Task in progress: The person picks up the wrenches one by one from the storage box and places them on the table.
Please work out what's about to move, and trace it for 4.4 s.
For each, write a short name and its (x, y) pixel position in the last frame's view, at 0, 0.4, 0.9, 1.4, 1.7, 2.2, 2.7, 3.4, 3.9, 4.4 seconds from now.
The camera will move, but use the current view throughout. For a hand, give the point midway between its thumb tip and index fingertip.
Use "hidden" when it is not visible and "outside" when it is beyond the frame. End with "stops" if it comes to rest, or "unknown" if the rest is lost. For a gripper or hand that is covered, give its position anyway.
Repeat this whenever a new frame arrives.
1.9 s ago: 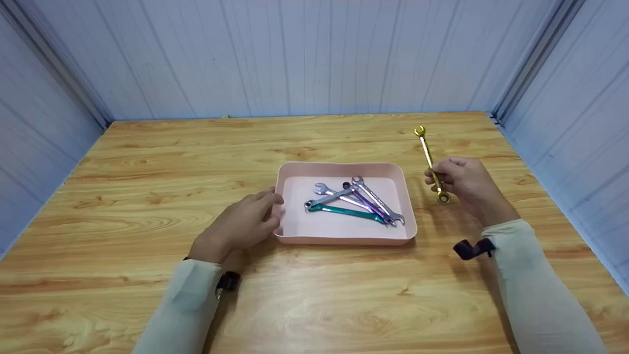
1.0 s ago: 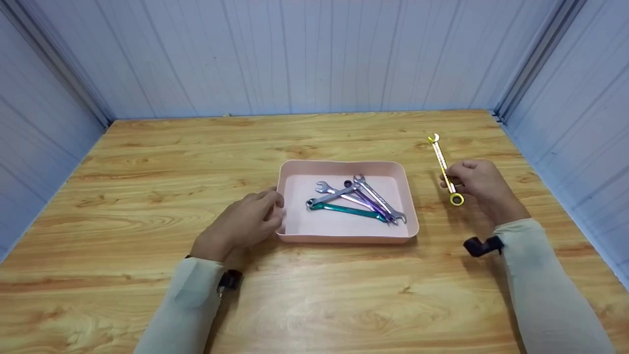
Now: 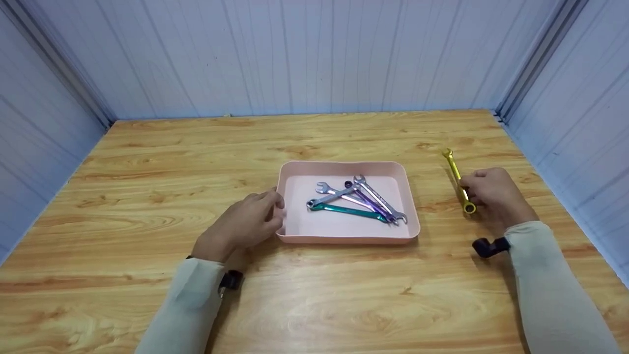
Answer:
right hand: (457, 184) (459, 185) (460, 188) (460, 187) (460, 188) (466, 193) (468, 194) (465, 193) (454, 178) (429, 175)

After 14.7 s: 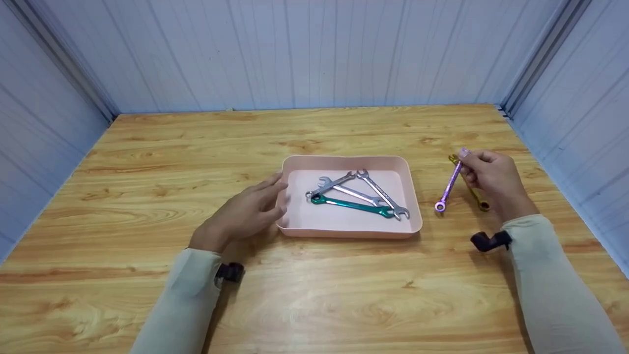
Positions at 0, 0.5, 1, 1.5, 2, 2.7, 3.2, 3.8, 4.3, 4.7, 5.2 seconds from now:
purple wrench: (452, 180) (456, 181) (468, 188) (463, 190) (462, 194) (466, 192) (466, 192) (466, 192) hidden hidden hidden
right hand: (455, 157) (461, 157) (463, 160) (457, 167) (451, 172) (454, 173) (452, 169) (442, 165) (422, 165) (407, 169) (393, 177)

